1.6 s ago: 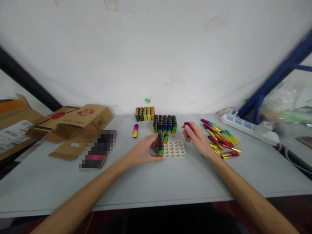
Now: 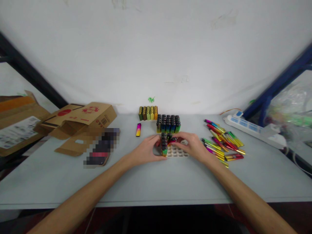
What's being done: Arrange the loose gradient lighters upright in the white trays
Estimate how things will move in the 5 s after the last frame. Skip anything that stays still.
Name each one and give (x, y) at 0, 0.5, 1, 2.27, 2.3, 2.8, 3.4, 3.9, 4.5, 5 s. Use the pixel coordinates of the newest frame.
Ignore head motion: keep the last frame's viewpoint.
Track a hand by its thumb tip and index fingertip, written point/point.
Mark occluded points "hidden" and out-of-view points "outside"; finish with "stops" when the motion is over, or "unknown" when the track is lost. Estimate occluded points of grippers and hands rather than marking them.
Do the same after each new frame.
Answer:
red-gold gradient lighter: hidden hidden hidden (193, 132) (193, 132) (193, 132) (188, 127) (191, 123) (192, 130) (191, 130)
right hand: (171, 143)/(171, 139) (170, 142)/(175, 142) (210, 125)/(215, 120) (200, 128)/(203, 123) (202, 128)/(203, 123) (204, 131)/(203, 131) (185, 128)/(187, 128) (188, 120)/(186, 121) (189, 124)/(191, 134) (187, 124)/(189, 134)

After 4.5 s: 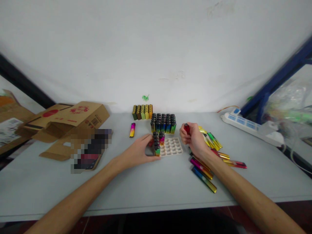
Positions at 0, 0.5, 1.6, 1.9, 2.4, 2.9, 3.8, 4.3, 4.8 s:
red-gold gradient lighter: (187, 130) (186, 130) (186, 129) (180, 129) (170, 141) (165, 142) stops
right hand: (184, 123)/(187, 134) (183, 124)/(185, 134) (183, 123)/(185, 133) (182, 120)/(174, 127) (170, 139)/(170, 135) (165, 144)/(166, 140) (180, 129)/(180, 130) (192, 127)/(191, 122) (190, 130)/(192, 127)

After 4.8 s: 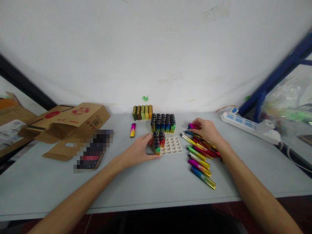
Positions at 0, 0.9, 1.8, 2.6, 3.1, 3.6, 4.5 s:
magenta-gold gradient lighter: (195, 127) (191, 126) (186, 125) (166, 143) (163, 144) stops
blue-gold gradient lighter: hidden hidden hidden (194, 131) (194, 131) (194, 131) (196, 125)
right hand: (189, 130)/(191, 127) (182, 123)/(191, 134) (180, 125)/(179, 128) (163, 147)/(166, 141) (161, 149)/(168, 140) (190, 125)/(190, 125) (194, 126)/(193, 124)

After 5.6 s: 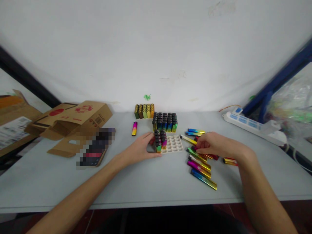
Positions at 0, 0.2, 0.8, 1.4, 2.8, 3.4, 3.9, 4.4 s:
magenta-gold gradient lighter: (201, 150) (198, 146) (185, 129) (185, 133) (184, 133) (175, 139) (168, 145) (165, 145)
right hand: (198, 152)/(201, 155) (194, 149)/(200, 153) (186, 128)/(183, 128) (184, 124)/(185, 141) (181, 126)/(184, 139) (172, 140)/(171, 138) (169, 147)/(167, 141) (165, 151)/(164, 145)

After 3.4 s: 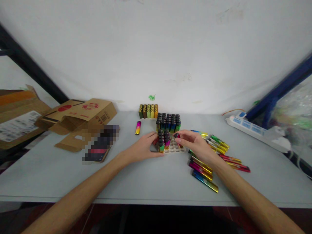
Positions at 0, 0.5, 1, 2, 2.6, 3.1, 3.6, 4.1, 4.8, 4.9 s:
magenta-gold gradient lighter: (178, 140) (170, 145) (167, 146) stops
magenta-gold gradient lighter: (201, 171) (201, 171) (201, 171) (201, 171) (199, 163) (193, 134) (194, 129) (192, 135) (184, 134) (181, 135)
right hand: (175, 140)/(174, 138) (172, 147)/(170, 141) (168, 150)/(167, 145) (194, 158)/(198, 157) (198, 163)/(195, 163) (193, 134)/(188, 127) (195, 119)/(194, 135) (189, 129)/(193, 140) (185, 126)/(179, 133) (180, 131)/(176, 134)

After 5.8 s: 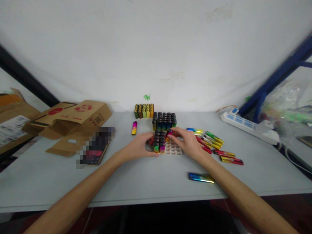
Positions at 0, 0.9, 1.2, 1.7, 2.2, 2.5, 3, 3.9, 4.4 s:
red-gold gradient lighter: hidden hidden hidden (203, 141) (201, 137) (197, 128) (191, 127) (183, 125) (174, 134)
right hand: (169, 136)/(168, 131) (186, 134)/(185, 134) (191, 135)/(192, 137) (204, 133)/(204, 134) (195, 137)/(195, 139) (193, 125)/(190, 127) (182, 125)/(191, 134) (181, 125)/(177, 128) (173, 133)/(173, 128)

